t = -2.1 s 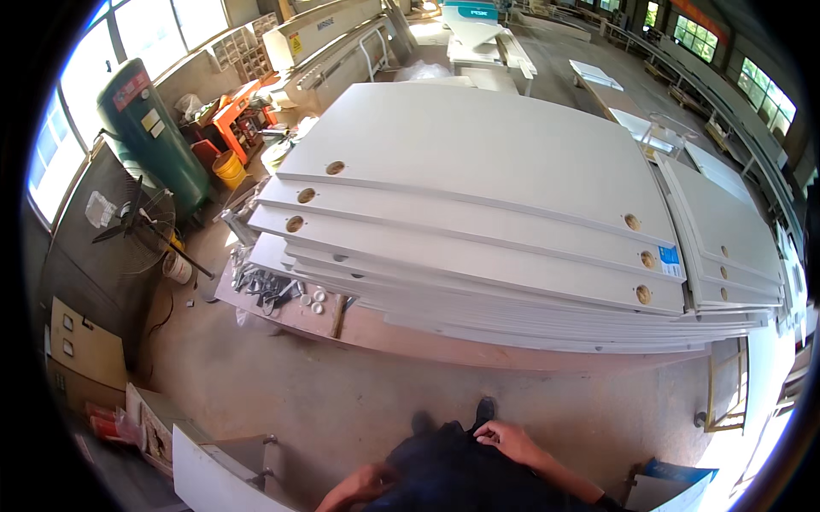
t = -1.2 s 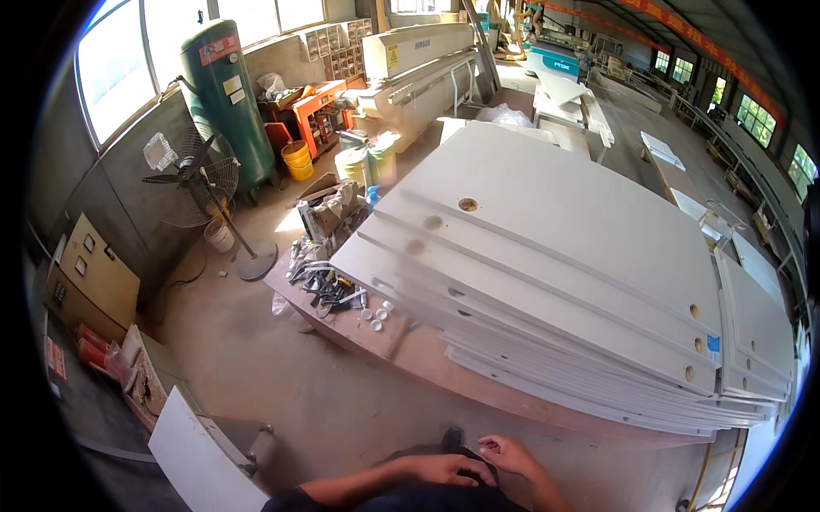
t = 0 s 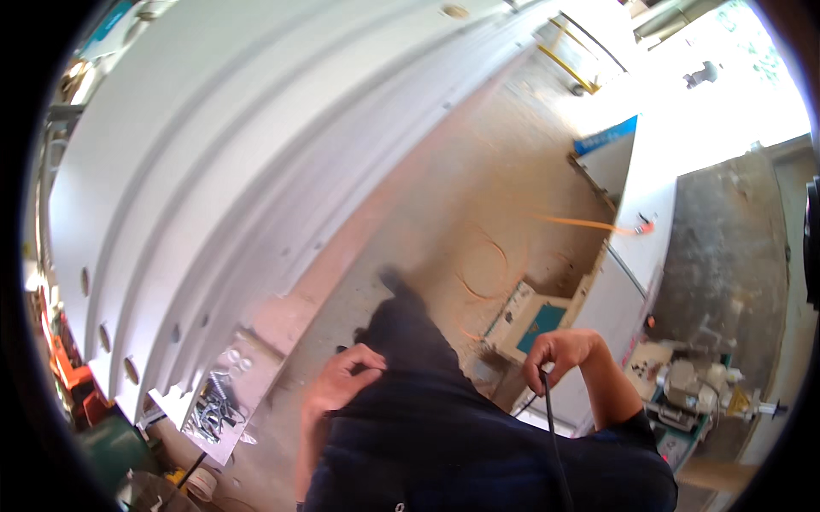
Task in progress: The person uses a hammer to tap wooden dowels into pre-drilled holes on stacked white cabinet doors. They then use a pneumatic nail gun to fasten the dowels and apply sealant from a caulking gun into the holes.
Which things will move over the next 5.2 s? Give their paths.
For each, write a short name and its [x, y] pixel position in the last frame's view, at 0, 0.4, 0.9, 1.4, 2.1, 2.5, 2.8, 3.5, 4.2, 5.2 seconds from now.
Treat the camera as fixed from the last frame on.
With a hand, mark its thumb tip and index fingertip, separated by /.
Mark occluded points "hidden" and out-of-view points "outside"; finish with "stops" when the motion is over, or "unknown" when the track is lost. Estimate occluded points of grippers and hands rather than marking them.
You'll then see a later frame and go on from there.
hammer with wooden handle: [263, 344] [263, 344] [263, 344] [263, 344] [258, 344] [259, 349] [260, 353] [316, 351] [279, 392] [514, 58]
left hand: [378, 374]/[379, 371] [369, 378]/[361, 365] [376, 405]/[372, 400] [358, 353]/[351, 342] [315, 380]/[310, 381] [308, 412]/[309, 410] [305, 402]/[302, 397] [229, 350]/[228, 350] [235, 427]/[245, 424] outside
right hand: [543, 393]/[535, 392] [432, 340]/[416, 333] [416, 315]/[396, 318] [359, 343]/[342, 336] [289, 345]/[273, 321] [273, 333]/[277, 309] [286, 348]/[296, 336] [360, 342]/[375, 338] [323, 377]/[322, 376] [500, 136]/[487, 122]

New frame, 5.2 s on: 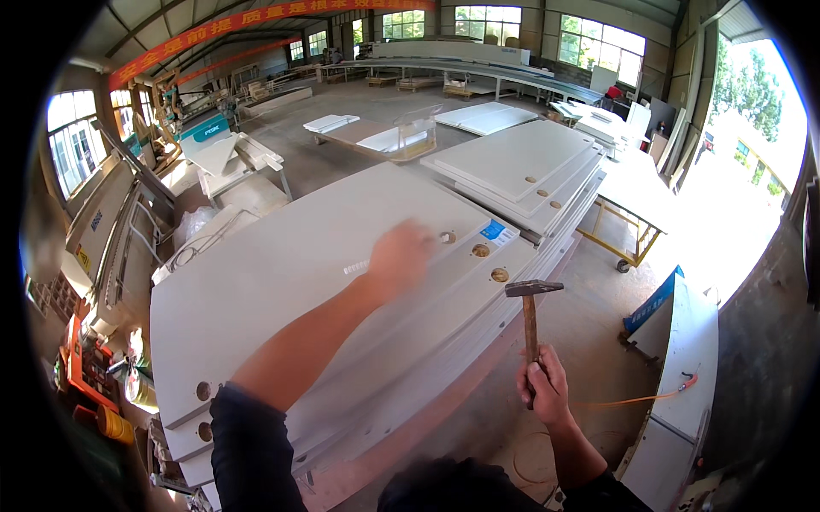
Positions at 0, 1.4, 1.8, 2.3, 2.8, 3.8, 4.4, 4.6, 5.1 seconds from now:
hammer with wooden handle: [530, 326] [492, 214] [485, 214] [486, 215] [485, 221] [485, 221] [478, 230] [477, 214] [473, 223]
strip of white plastic dowels: [357, 268] [374, 249] [374, 250] [374, 249] [374, 249] [348, 265] [357, 263] [354, 264] [350, 262]
left hand: [428, 244]/[426, 242] [438, 237]/[438, 236] [441, 237]/[440, 236] [447, 242]/[434, 244] [450, 244]/[434, 244] [414, 246]/[411, 244] stops
right hand: [530, 365]/[522, 356] [517, 236]/[496, 215] [515, 235]/[494, 214] [515, 235]/[493, 213] [519, 245]/[496, 223] [514, 254]/[493, 228] [506, 250]/[485, 226] stops

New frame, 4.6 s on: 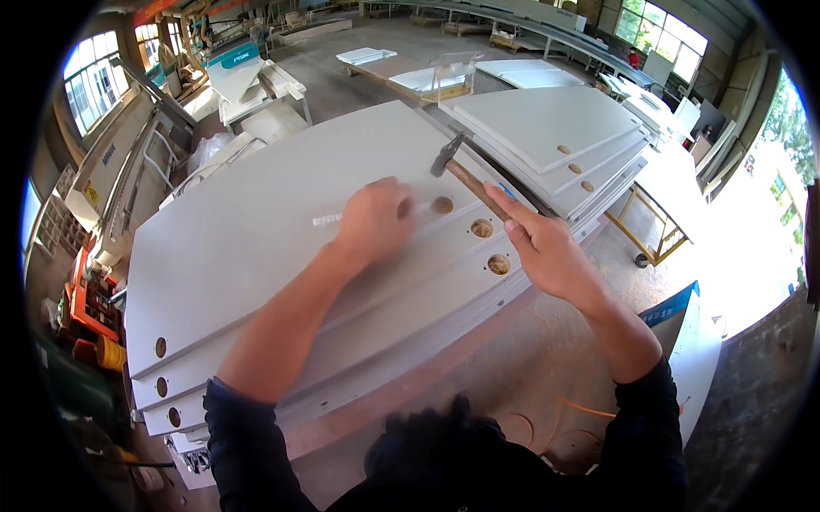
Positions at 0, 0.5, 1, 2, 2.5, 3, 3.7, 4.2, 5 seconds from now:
hammer with wooden handle: [475, 187] [467, 197] [458, 215] [526, 191] [540, 227] [527, 225] [531, 206] [534, 204] [518, 227]
strip of white plastic dowels: [328, 220] [324, 217] [320, 219] [365, 230] [389, 236] [397, 231] [399, 231] [384, 234] [369, 247]
left hand: [408, 211]/[404, 209] [404, 211]/[399, 209] [399, 207]/[394, 206] [453, 213]/[451, 204] [464, 222]/[459, 223] [471, 222]/[466, 221] [473, 221]/[469, 223] [465, 223]/[462, 221] [448, 232]/[446, 225]
right hand: [508, 230]/[488, 194] [504, 235]/[481, 198] [503, 243]/[475, 206] [554, 230]/[537, 195] [560, 264]/[553, 230] [556, 261]/[544, 225] [559, 255]/[543, 217] [560, 259]/[543, 222] [560, 276]/[539, 237]

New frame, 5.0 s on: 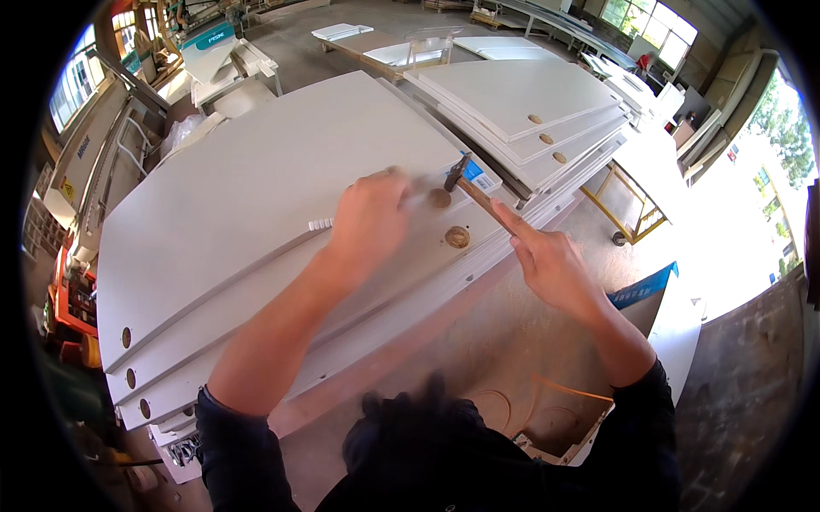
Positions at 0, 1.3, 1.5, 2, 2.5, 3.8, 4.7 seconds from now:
hammer with wooden handle: [480, 200] [476, 187] [478, 183] [479, 181] [507, 205] [511, 220] [499, 240]
strip of white plastic dowels: [322, 224] [329, 221] [325, 223] [319, 225] [346, 243] [371, 238] [341, 267]
left hand: [404, 206]/[402, 198] [405, 206]/[404, 204] [404, 205]/[401, 204] [396, 205]/[394, 202] [430, 224]/[430, 217] [454, 237]/[448, 219] [415, 246]/[416, 235]
right hand: [526, 253]/[503, 211] [513, 237]/[495, 196] [508, 242]/[489, 199] [509, 241]/[491, 193] [533, 252]/[522, 208] [544, 276]/[528, 234] [543, 279]/[525, 235]

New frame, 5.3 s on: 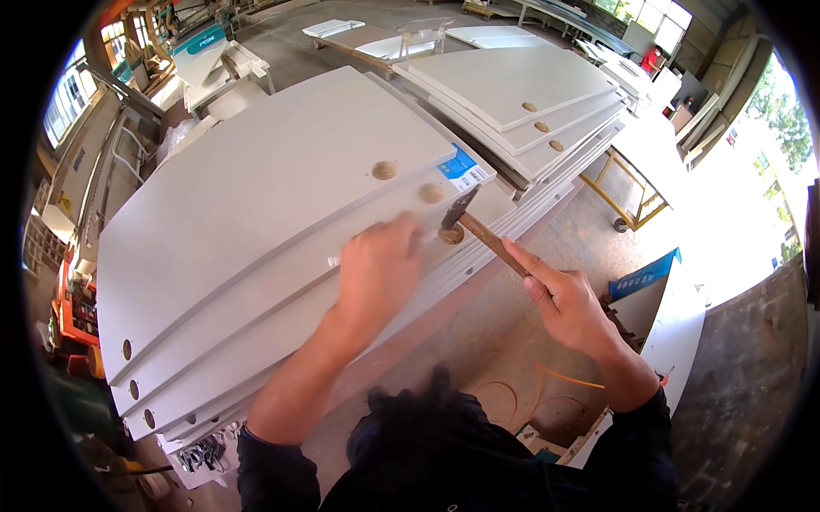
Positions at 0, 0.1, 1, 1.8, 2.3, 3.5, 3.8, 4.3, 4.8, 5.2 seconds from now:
hammer with wooden handle: [486, 237] [484, 233] [479, 242] [485, 222] [511, 252] [298, 434] [206, 419] [157, 387] stops
strip of white plastic dowels: [334, 261] [331, 262] [338, 257] [387, 262] [328, 365] hidden hidden hidden hidden hidden
left hand: [411, 244]/[408, 234] [409, 245]/[407, 235] [414, 242]/[411, 232] [383, 270]/[378, 254] [326, 373]/[318, 360] [140, 377]/[138, 371] [148, 372]/[147, 367] stops
right hand: [532, 282]/[514, 239] [532, 282]/[512, 239] [527, 281]/[504, 239] [529, 293]/[505, 244] [534, 301]/[531, 255] [327, 465]/[307, 430] [242, 466]/[219, 429] [190, 430]/[166, 393] [183, 418]/[157, 381] [183, 416]/[154, 383]

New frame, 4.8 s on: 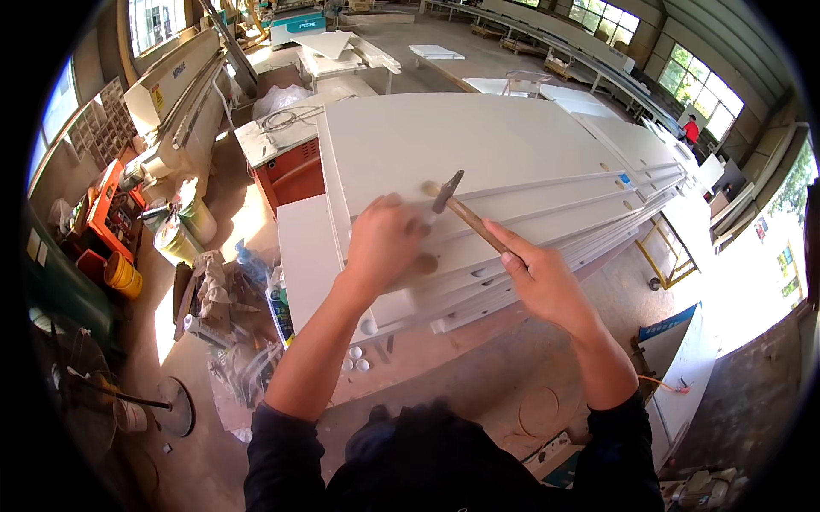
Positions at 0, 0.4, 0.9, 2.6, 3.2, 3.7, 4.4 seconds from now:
hammer with wooden handle: [475, 224] [473, 228] [469, 229] [456, 221] [447, 232] [443, 236] [439, 236]
left hand: [414, 226]/[416, 220] [415, 225]/[418, 219] [417, 227]/[417, 219] [383, 228]/[382, 224] [385, 227]/[385, 224] [380, 232]/[376, 224] [366, 257]/[364, 251]
right hand: [508, 255]/[493, 217] [508, 253]/[493, 216] [506, 262]/[491, 222] [491, 266]/[479, 223] [488, 267]/[469, 231] [482, 273]/[462, 235] [480, 272]/[460, 228]

